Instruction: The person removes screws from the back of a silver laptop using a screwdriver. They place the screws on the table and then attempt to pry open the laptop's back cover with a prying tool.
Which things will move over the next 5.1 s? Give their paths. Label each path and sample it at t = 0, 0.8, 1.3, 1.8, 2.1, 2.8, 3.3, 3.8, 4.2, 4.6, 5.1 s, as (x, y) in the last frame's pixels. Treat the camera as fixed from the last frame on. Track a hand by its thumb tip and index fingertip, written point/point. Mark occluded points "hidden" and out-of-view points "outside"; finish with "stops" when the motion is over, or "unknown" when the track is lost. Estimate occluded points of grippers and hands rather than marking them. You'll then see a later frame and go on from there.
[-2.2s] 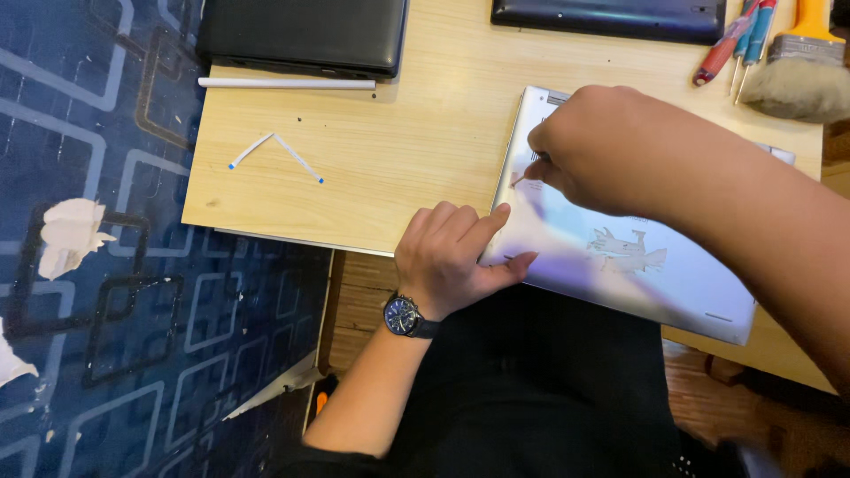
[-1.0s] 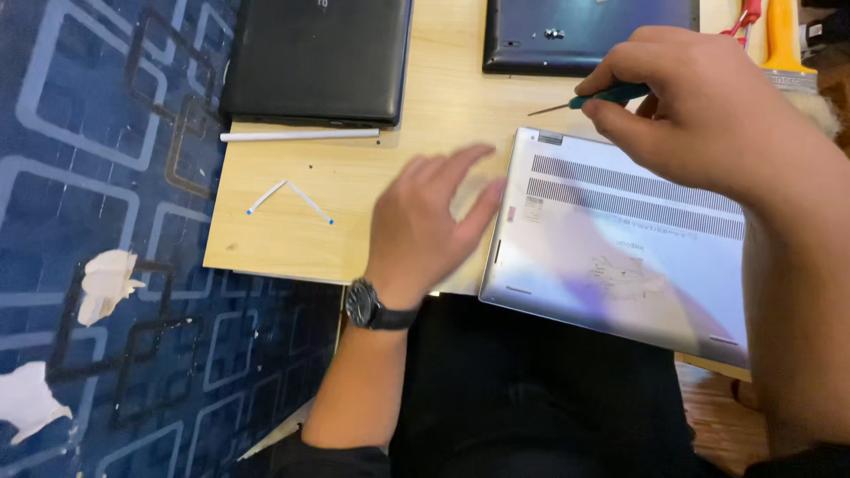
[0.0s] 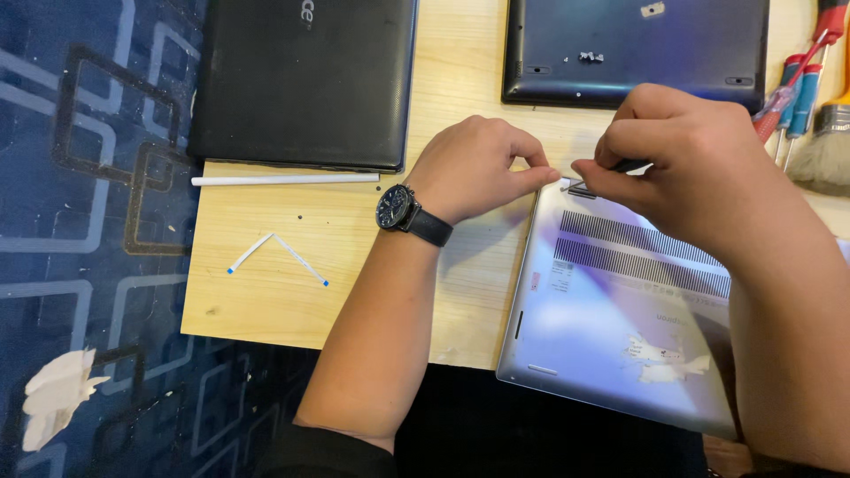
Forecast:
teal screwdriver with red cap: (624, 166) (623, 164) (612, 176) (608, 181) (616, 175) (656, 160) (691, 110) (672, 115) (684, 117) (683, 122) (674, 121)
left hand: (555, 174)/(539, 184) (556, 175)/(537, 186) (555, 173)/(533, 188) (552, 176)/(535, 185) (552, 177)/(535, 184) (540, 156)/(543, 173) (522, 98)/(531, 75) (540, 114)/(548, 118) (565, 147)/(564, 131) (576, 185)/(573, 173) (568, 188)/(571, 169)
right hand: (584, 169)/(613, 176) (585, 159)/(612, 167) (597, 175)/(595, 133) (615, 206)/(586, 144) (610, 190)/(595, 137) (622, 152)/(637, 143) (667, 103)/(683, 103) (661, 109)/(669, 105) (671, 106)/(676, 105) (665, 111)/(668, 110) (656, 111)/(662, 103)

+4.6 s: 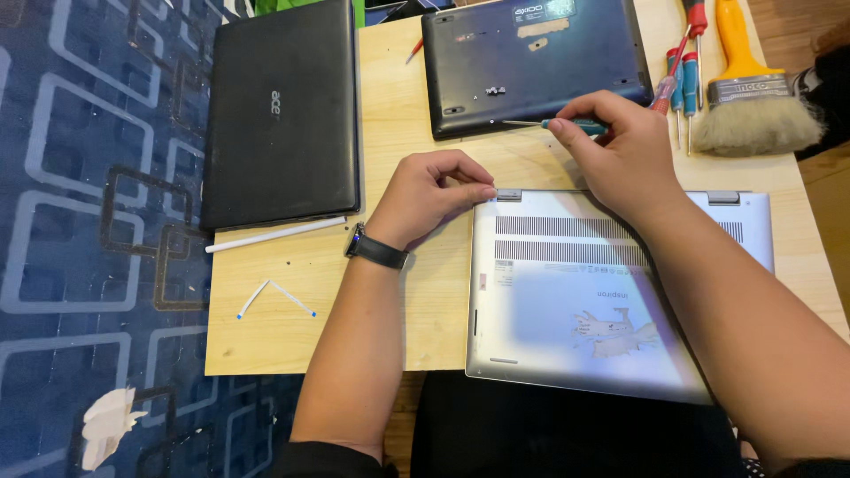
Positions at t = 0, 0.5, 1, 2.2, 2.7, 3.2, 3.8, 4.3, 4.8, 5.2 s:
teal screwdriver with red cap: (574, 126) (569, 127) (569, 131) (622, 151) (649, 145) (642, 156) (648, 155) (544, 178) stops
left hand: (496, 195)/(491, 185) (494, 198)/(493, 183) (501, 196)/(494, 190) (465, 150)/(481, 145) (482, 160)/(485, 147) (483, 160)/(486, 148) (477, 154)/(483, 147) (473, 155)/(477, 153) stops
right hand: (556, 121)/(559, 120) (552, 122)/(555, 116) (552, 126)/(557, 129) (600, 123)/(629, 154) (630, 131)/(653, 149) (621, 143)/(644, 159) (630, 137)/(622, 138) (513, 161)/(535, 178) (516, 159)/(535, 176) (520, 158)/(537, 177)

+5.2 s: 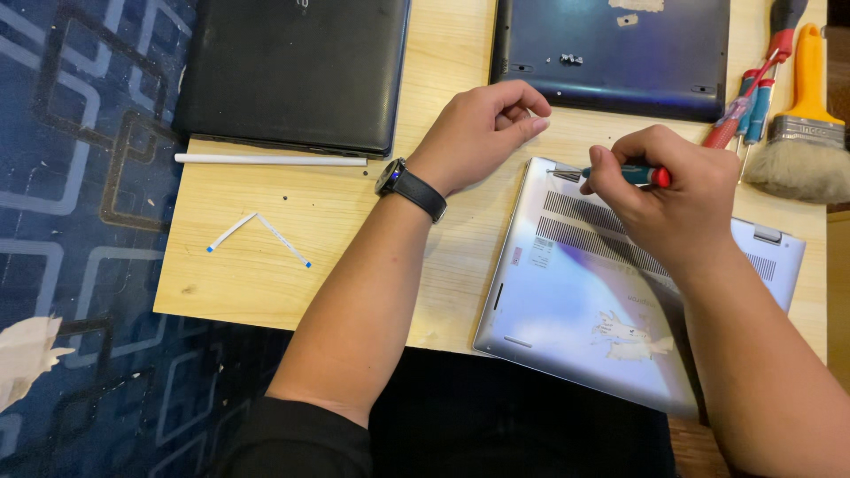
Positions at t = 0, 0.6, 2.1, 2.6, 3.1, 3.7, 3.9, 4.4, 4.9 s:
teal screwdriver with red cap: (627, 174) (608, 151) (632, 174) (698, 132) (741, 287) (789, 463) (747, 465) (662, 447) (670, 435)
left hand: (541, 122)/(544, 124) (531, 117)/(547, 118) (543, 153)/(540, 168) (545, 157)/(539, 168) (530, 340)/(519, 304) (573, 384)/(580, 379) (565, 382)/(570, 383) (561, 374)/(567, 364) (579, 386)/(587, 390)
right hand: (599, 144)/(614, 170) (578, 162)/(598, 125) (607, 155)/(622, 172) (714, 79)/(723, 111) (829, 306)/(809, 343) (731, 414)/(775, 408) (691, 415)/(735, 401) (644, 402)/(643, 381) (651, 394)/(639, 377)

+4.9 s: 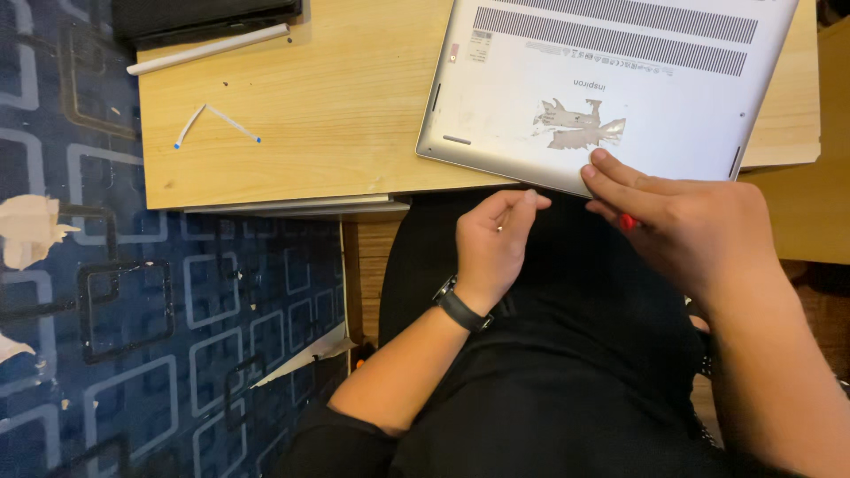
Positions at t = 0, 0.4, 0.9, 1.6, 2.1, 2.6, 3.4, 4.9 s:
silver laptop: (600, 80) (601, 94) (598, 111) (597, 105) (597, 104) (593, 101) (521, 106) (456, 110)
teal screwdriver with red cap: (628, 223) (650, 238) (763, 265) (753, 228) (762, 228) (768, 224) (702, 252) (630, 243)
left hand: (528, 196)/(542, 203) (449, 198)/(424, 160) (447, 232)/(455, 207) (459, 238)/(466, 207) (458, 229)/(473, 220) (454, 223)/(469, 224) (508, 224)/(512, 238) (454, 258)/(445, 242)
right hand: (608, 192)/(586, 171) (681, 224)/(605, 189) (756, 208)/(755, 235) (721, 182)/(769, 154) (716, 183)/(765, 160) (711, 191)/(756, 169) (652, 240)/(642, 228) (579, 233)/(621, 163)

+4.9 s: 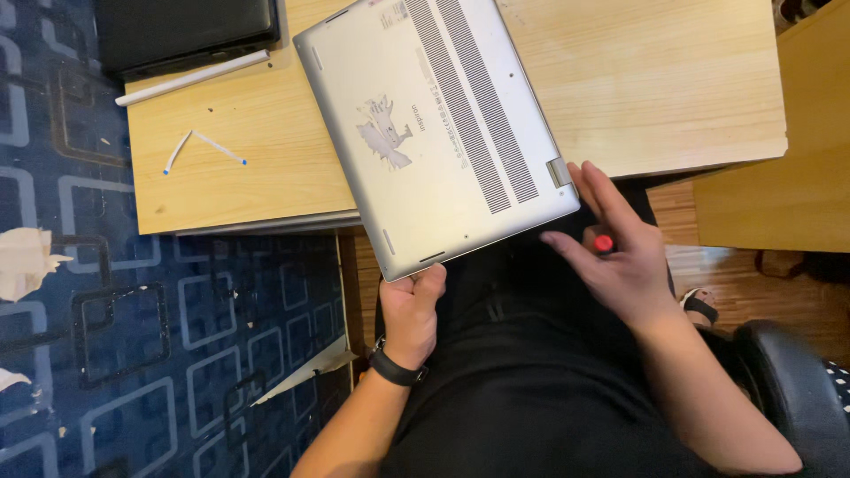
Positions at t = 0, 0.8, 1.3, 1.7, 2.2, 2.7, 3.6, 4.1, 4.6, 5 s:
silver laptop: (432, 122) (411, 123) (436, 132) (436, 133) (442, 128) (444, 123) (449, 123) (451, 130) (461, 147) (479, 157)
teal screwdriver with red cap: (603, 244) (538, 235) (527, 240) (518, 238) (525, 247) (509, 261) (524, 254) (531, 250) (542, 259) (592, 247)
left hand: (438, 266)/(429, 251) (503, 256)/(478, 249) (469, 295)/(413, 308) (467, 290)/(410, 230) (460, 287)/(413, 225) (452, 281)/(440, 248) (469, 297)/(450, 264) (489, 279)/(463, 258) (525, 311)/(478, 345) (507, 306)/(470, 257)
right hand: (554, 237)/(590, 167) (498, 232)/(488, 234) (493, 229)/(473, 241) (489, 232)/(473, 247) (480, 261)/(465, 220) (467, 279)/(468, 224) (480, 251)/(478, 238) (490, 246)/(486, 235) (505, 257)/(498, 243) (558, 251)/(540, 219)

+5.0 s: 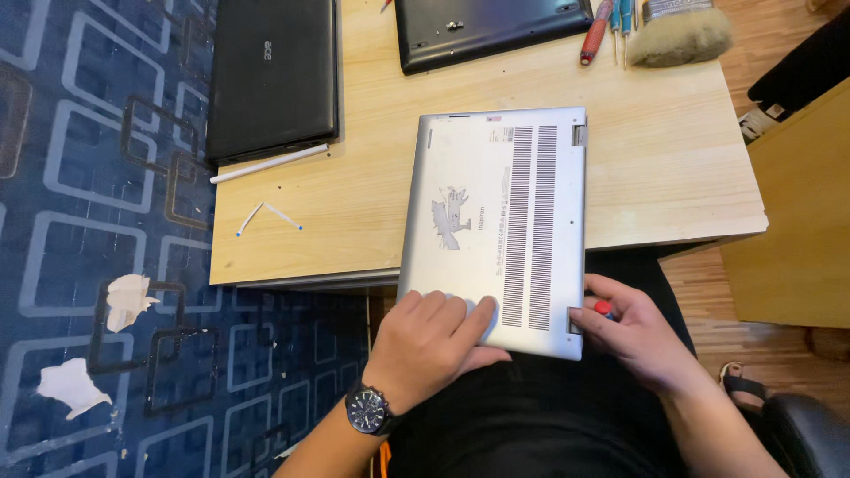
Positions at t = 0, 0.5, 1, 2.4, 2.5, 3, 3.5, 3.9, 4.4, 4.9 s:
silver laptop: (497, 228) (509, 231) (538, 251) (541, 247) (538, 243) (547, 243) (559, 231) (558, 231) (570, 209) (573, 197)
teal screwdriver with red cap: (603, 309) (636, 300) (684, 281) hidden hidden hidden hidden hidden hidden (765, 321)
left hand: (519, 356)/(487, 311) (461, 352)/(454, 331) (460, 349)/(470, 348) (512, 332)/(462, 284) (512, 330)/(469, 283) (468, 318)/(450, 290) (443, 302)/(419, 259) (447, 302)/(422, 258) (484, 312)/(450, 288) (491, 296)/(446, 301)
right hand: (571, 312)/(555, 283) (605, 309)/(591, 263) (654, 300)/(625, 265) (647, 321)/(632, 289) (639, 317)/(633, 305) (656, 291)/(653, 289) (665, 306)/(654, 285) (667, 298)/(654, 280) (707, 274)/(689, 272) (827, 297)/(832, 311)

